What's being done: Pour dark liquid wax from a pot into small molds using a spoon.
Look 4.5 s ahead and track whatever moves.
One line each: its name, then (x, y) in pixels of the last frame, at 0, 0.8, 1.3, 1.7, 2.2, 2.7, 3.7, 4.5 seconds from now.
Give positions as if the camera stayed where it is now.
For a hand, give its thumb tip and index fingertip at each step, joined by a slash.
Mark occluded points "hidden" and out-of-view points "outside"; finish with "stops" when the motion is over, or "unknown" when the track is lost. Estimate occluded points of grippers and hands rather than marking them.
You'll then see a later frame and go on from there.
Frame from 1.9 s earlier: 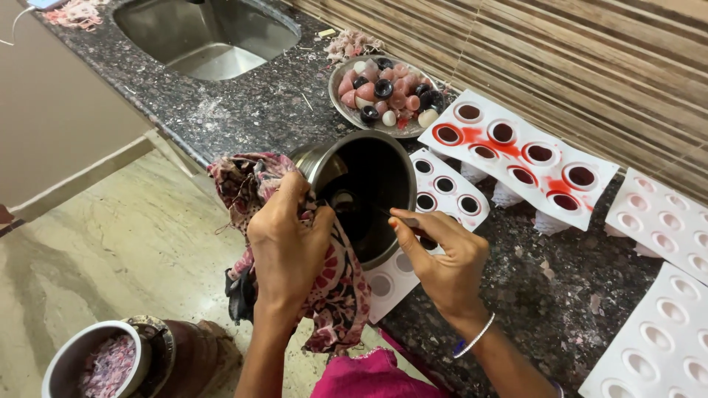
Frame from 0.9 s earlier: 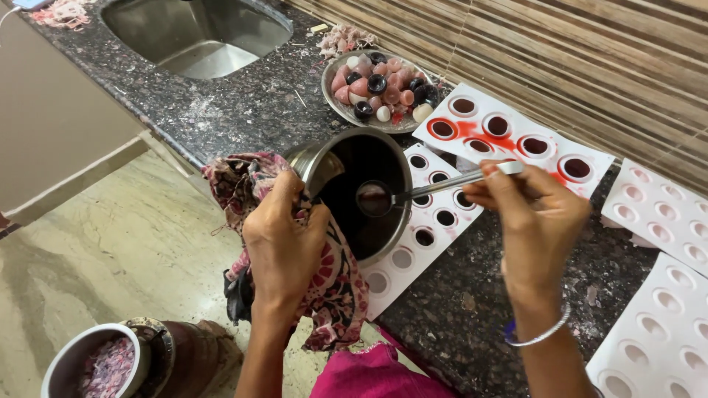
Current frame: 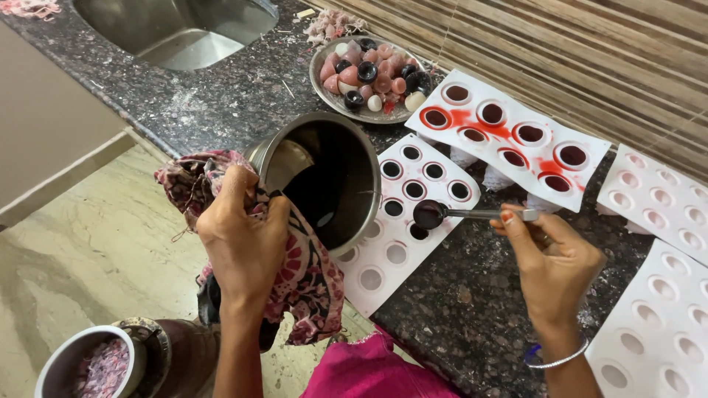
steel pot: (316, 181) (323, 181) (329, 182) (333, 185) (350, 190) (353, 190) (340, 184) (323, 181)
pink patterned cloth: (291, 252) (296, 253) (303, 251) (305, 253) (319, 257) (322, 255) (312, 250) (297, 252)
long metal spoon: (473, 213) (455, 237) (444, 253) (458, 241) (366, 215) (381, 203) (494, 194) (468, 216)
left hand: (271, 193)/(254, 187) (278, 194)/(260, 186) (287, 194)/(268, 188) (292, 196)/(273, 189) (313, 199)/(296, 188) (318, 200)/(302, 184) (301, 194)/(282, 183) (280, 196)/(260, 186)
right hand: (510, 216)/(512, 202) (482, 270)/(484, 260) (461, 311)/(460, 299) (490, 293)/(491, 282) (394, 248)/(393, 235) (402, 212)/(400, 202) (564, 182)/(555, 178) (501, 224)/(502, 209)

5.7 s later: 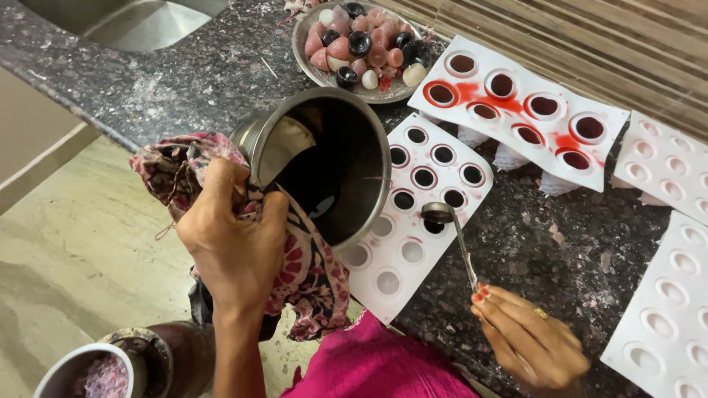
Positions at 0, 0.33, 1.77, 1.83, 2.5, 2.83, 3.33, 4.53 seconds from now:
steel pot: (316, 168) (316, 164) (296, 159) (296, 159) (292, 153) (292, 153) (291, 152) (289, 159)
pink patterned cloth: (291, 245) (286, 241) (271, 240) (272, 239) (270, 233) (268, 233) (270, 234) (267, 241)
long metal spoon: (460, 241) (500, 230) (354, 158) (361, 157) (476, 163) (460, 177) (441, 187) (463, 195)
left hand: (268, 188)/(243, 183) (267, 182)/(244, 174) (258, 180)/(232, 171) (258, 180)/(233, 171) (250, 178)/(225, 163) (247, 180)/(224, 168) (248, 179)/(223, 167) (245, 186)/(220, 177)
right hand: (485, 304)/(486, 295) (544, 261)/(544, 251) (402, 148)/(397, 140) (411, 141)/(405, 134) (547, 143)/(540, 141) (505, 170)/(503, 164) (476, 193)/(479, 179) (506, 204)/(507, 191)

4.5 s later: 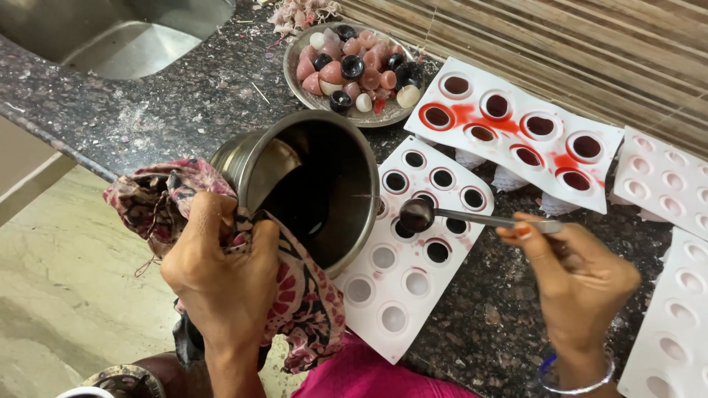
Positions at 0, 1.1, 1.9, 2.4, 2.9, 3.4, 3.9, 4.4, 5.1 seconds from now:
steel pot: (302, 190) (319, 226) (372, 245) (410, 262) (413, 265) (385, 269) (298, 252) (263, 238) (266, 225)
pink patterned cloth: (282, 276) (302, 320) (356, 337) (390, 356) (393, 359) (371, 364) (292, 354) (253, 333) (255, 318)
long metal spoon: (478, 219) (487, 263) (554, 253) (451, 259) (440, 250) (463, 236) (486, 201) (446, 213) (433, 228)
left hand: (257, 220)/(233, 213) (270, 261)/(244, 257) (327, 274)/(305, 265) (367, 291)/(347, 286) (369, 295)/(350, 292) (344, 298)/(324, 298) (254, 297)/(222, 289) (213, 280)/(183, 276) (221, 262)/(190, 255)
right hand: (523, 228)/(524, 214) (523, 305)/(526, 293) (628, 280)/(624, 274) (478, 274)/(485, 260) (482, 250)/(475, 236) (516, 203)/(507, 207) (550, 165)/(542, 172) (484, 193)/(481, 190) (463, 232)/(467, 222)

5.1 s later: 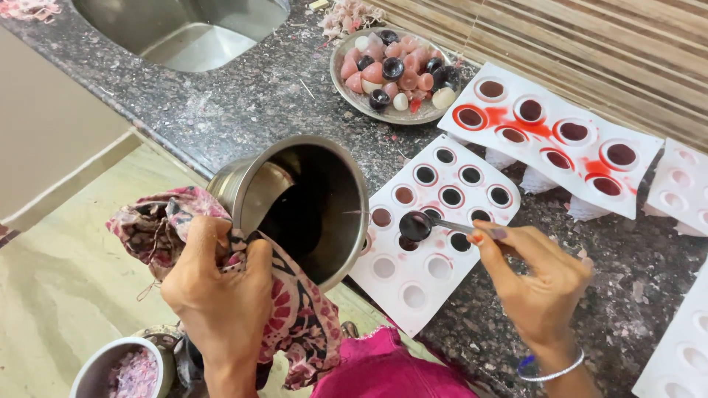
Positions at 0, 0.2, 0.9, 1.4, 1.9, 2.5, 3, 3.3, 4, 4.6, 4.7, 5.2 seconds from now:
steel pot: (294, 210) (297, 209) (308, 207) (321, 209) (336, 224) (345, 241) (344, 241) (343, 244) (339, 249) (338, 248) (337, 248) (321, 250)
pink patterned cloth: (279, 293) (280, 290) (289, 285) (299, 284) (315, 302) (326, 321) (328, 323) (327, 325) (327, 329) (326, 327) (326, 328) (315, 330)
long metal spoon: (452, 227) (450, 232) (444, 247) (434, 261) (433, 274) (435, 282) (506, 242) (418, 254) (377, 251) (419, 236) (426, 235) (477, 224)
left hand: (253, 240)/(228, 231) (254, 237)/(229, 227) (266, 234)/(243, 223) (278, 232)/(258, 219) (292, 247)/(272, 239) (302, 261)/(282, 258) (306, 260)/(284, 252) (307, 261)/(286, 256) (304, 265)/(285, 259) (303, 264)/(286, 258) (301, 264)/(285, 257) (285, 269)/(265, 265)
right hand: (481, 232)/(486, 222) (479, 245)/(484, 235) (477, 282)/(479, 273) (458, 311)/(452, 294) (448, 335)/(446, 322) (456, 348)/(446, 331) (549, 290)/(545, 278) (455, 274)/(447, 257) (398, 250)/(395, 239) (450, 222)/(446, 211) (459, 222)/(455, 210) (522, 210)/(513, 196)

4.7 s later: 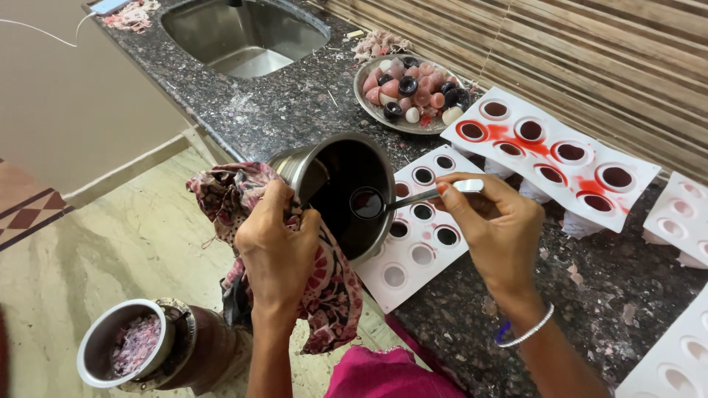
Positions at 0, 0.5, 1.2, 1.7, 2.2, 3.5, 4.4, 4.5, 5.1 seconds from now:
steel pot: (337, 197) (324, 199) (320, 201) (320, 202) (321, 202) (327, 204) stops
long metal spoon: (416, 197) (463, 195) (446, 208) (436, 214) (428, 225) (446, 212) (349, 226) (350, 225) (392, 209)
left hand: (305, 206)/(293, 195) (292, 210)/(275, 200) (287, 212)/(272, 202) (290, 212)/(273, 200) (289, 213)/(273, 206) (298, 214)/(281, 202) (303, 217)/(288, 206) stops
right hand: (446, 187)/(444, 178) (503, 183)/(499, 172) (469, 204)/(468, 193) (454, 222)/(453, 211) (444, 247)/(442, 235) (481, 241)/(483, 233) (362, 245)/(359, 231) (364, 241)/(361, 229) (423, 202)/(420, 193)

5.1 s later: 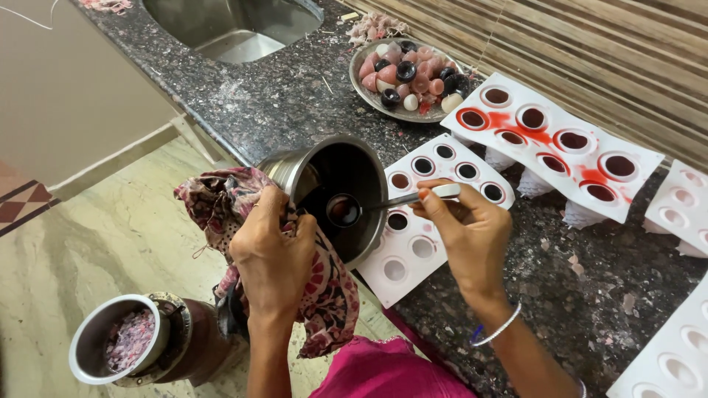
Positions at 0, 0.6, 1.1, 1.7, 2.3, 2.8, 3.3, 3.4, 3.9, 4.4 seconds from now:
long metal spoon: (393, 201) (469, 188) (457, 196) (437, 201) (442, 198) (447, 195) (458, 190) (467, 184) (362, 207) (354, 210)
right hand: (425, 194)/(422, 184) (519, 176)/(514, 167) (492, 189)/(491, 178) (460, 205)/(459, 195) (467, 212)/(468, 199) (474, 223)/(478, 211) (492, 195)/(494, 183) (510, 185)/(510, 173) (387, 211)/(383, 198) (368, 215)/(366, 203)

